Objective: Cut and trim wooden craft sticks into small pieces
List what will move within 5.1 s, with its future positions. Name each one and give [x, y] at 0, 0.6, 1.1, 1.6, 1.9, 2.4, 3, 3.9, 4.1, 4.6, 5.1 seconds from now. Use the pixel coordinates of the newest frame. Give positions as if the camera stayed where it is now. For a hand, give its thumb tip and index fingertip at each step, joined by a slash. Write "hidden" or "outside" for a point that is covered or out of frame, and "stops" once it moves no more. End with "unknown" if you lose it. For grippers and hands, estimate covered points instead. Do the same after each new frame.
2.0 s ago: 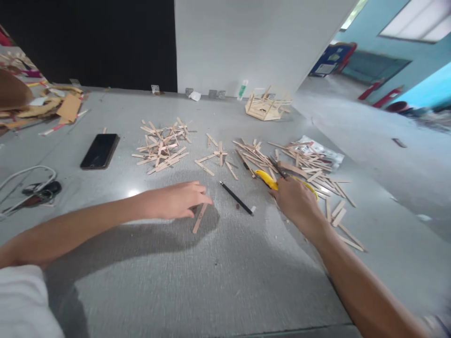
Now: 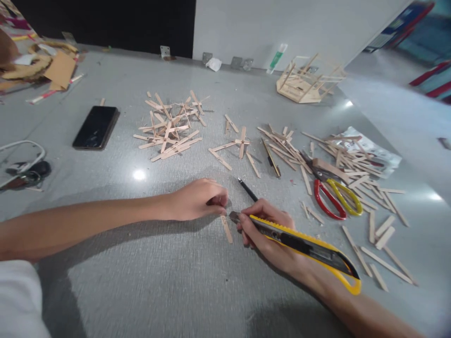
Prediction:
yellow utility knife: [300, 246] [291, 251] [285, 260] [286, 263] [290, 268] [302, 267] [288, 254] [290, 264] [293, 264] [290, 251] [284, 259]
right hand: [238, 216]/[244, 222] [231, 218]/[237, 229] [230, 219]/[236, 233] [231, 218]/[240, 236] [232, 223]/[242, 239] [235, 221]/[245, 238] [232, 217]/[241, 229] [232, 220]/[243, 238] [233, 220]/[244, 237] [231, 216]/[241, 229] [230, 217]/[238, 230]

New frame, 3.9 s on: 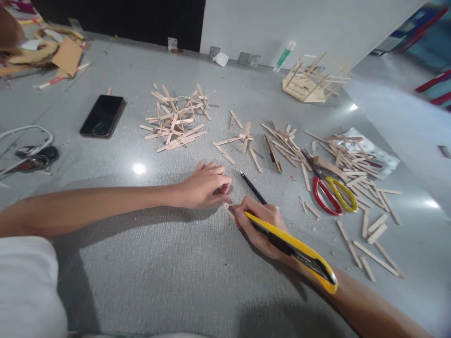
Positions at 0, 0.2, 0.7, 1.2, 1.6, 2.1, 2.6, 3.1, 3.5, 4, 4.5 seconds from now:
yellow utility knife: [289, 245] [290, 245] [288, 235] [283, 240] [284, 247] [290, 254] [290, 236] [285, 237] [286, 244] [296, 243] [287, 238]

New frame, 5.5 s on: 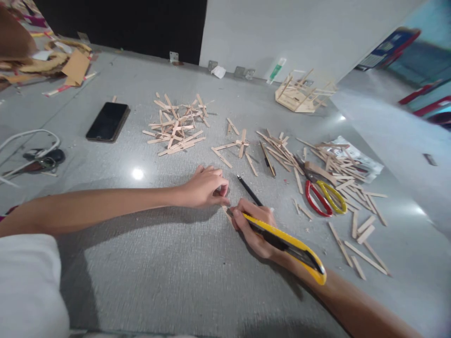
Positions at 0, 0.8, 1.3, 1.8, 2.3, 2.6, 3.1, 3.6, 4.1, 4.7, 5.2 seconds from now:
yellow utility knife: hidden [276, 242] [284, 248] [280, 239] [278, 234] [279, 235] [276, 240] [285, 236] [297, 246] [323, 307] [325, 300]
pencil-marked wooden craft stick: [228, 213] [227, 212] [228, 216] [228, 213] [227, 211] [228, 211] [227, 210] [227, 211] [233, 205] [266, 221] [267, 213]
left hand: [234, 204]/[218, 198] [234, 203]/[218, 198] [236, 205]/[218, 199] [232, 203]/[218, 198] [234, 203]/[218, 198] [234, 203]/[219, 198] [231, 201]/[217, 197] [234, 200]/[217, 198] [231, 199]/[231, 201] [256, 212]/[254, 211] [257, 195]/[240, 214]

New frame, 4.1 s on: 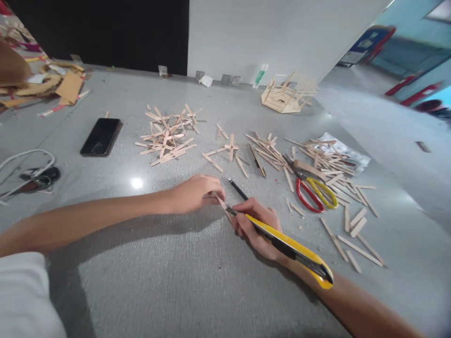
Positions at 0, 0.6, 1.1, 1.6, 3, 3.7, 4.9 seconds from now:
yellow utility knife: [286, 245] [305, 302] [308, 295] [305, 276] [281, 241] [276, 242] [274, 237]
pencil-marked wooden craft stick: [225, 209] [252, 223] [251, 215] [228, 213] [220, 216] stops
left hand: [223, 204]/[223, 205] [242, 215]/[242, 214] [241, 199]/[228, 218] [225, 205]/[226, 206] [216, 214]/[215, 212] [214, 212]/[215, 211] [220, 207]/[214, 211]
right hand: [237, 216]/[236, 216] [272, 268]/[263, 268] [268, 263]/[268, 261] [252, 235]/[250, 230] [232, 214]/[231, 220] [229, 218]/[226, 222] [227, 215]/[226, 218]

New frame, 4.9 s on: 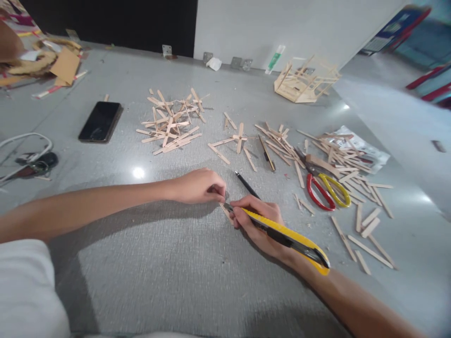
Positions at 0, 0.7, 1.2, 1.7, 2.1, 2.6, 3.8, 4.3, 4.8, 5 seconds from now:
yellow utility knife: [283, 235] [281, 244] [285, 242] [283, 237] [278, 239] [276, 246] [280, 235] [277, 234] [276, 239] [274, 244]
left hand: [226, 201]/[218, 204] [225, 202]/[218, 204] [227, 203]/[218, 205] [225, 202]/[217, 204] [226, 202]/[217, 204] [225, 202]/[216, 202] [223, 199]/[214, 203] [222, 199]/[206, 199] stops

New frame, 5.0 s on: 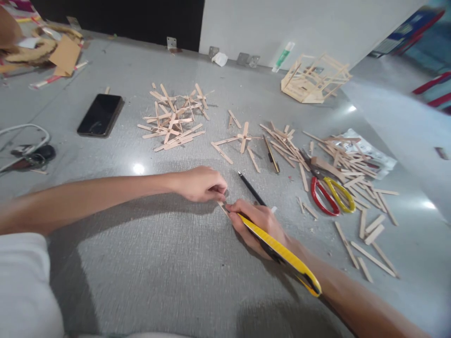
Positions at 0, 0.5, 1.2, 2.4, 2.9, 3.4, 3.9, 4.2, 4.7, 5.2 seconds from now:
yellow utility knife: [278, 249] [258, 260] [263, 248] [269, 213] [269, 214] [269, 213] [269, 213] [269, 213] [268, 207] [267, 218]
pencil-marked wooden craft stick: [225, 209] [229, 206] [281, 214] [233, 192] [232, 191] [231, 191] [230, 192] [230, 193] [230, 191] [232, 190]
left hand: [224, 201]/[211, 199] [228, 196]/[212, 198] [243, 213]/[245, 205] [220, 188]/[209, 200] [221, 189]/[209, 199] stops
right hand: [233, 214]/[231, 220] [229, 225]/[224, 219] [268, 240]/[250, 224] [252, 206]/[242, 199] [255, 208]/[241, 199] [253, 207]/[242, 198] [252, 206]/[240, 200] [250, 202]/[244, 209] [250, 198]/[242, 199] [252, 203]/[244, 204]

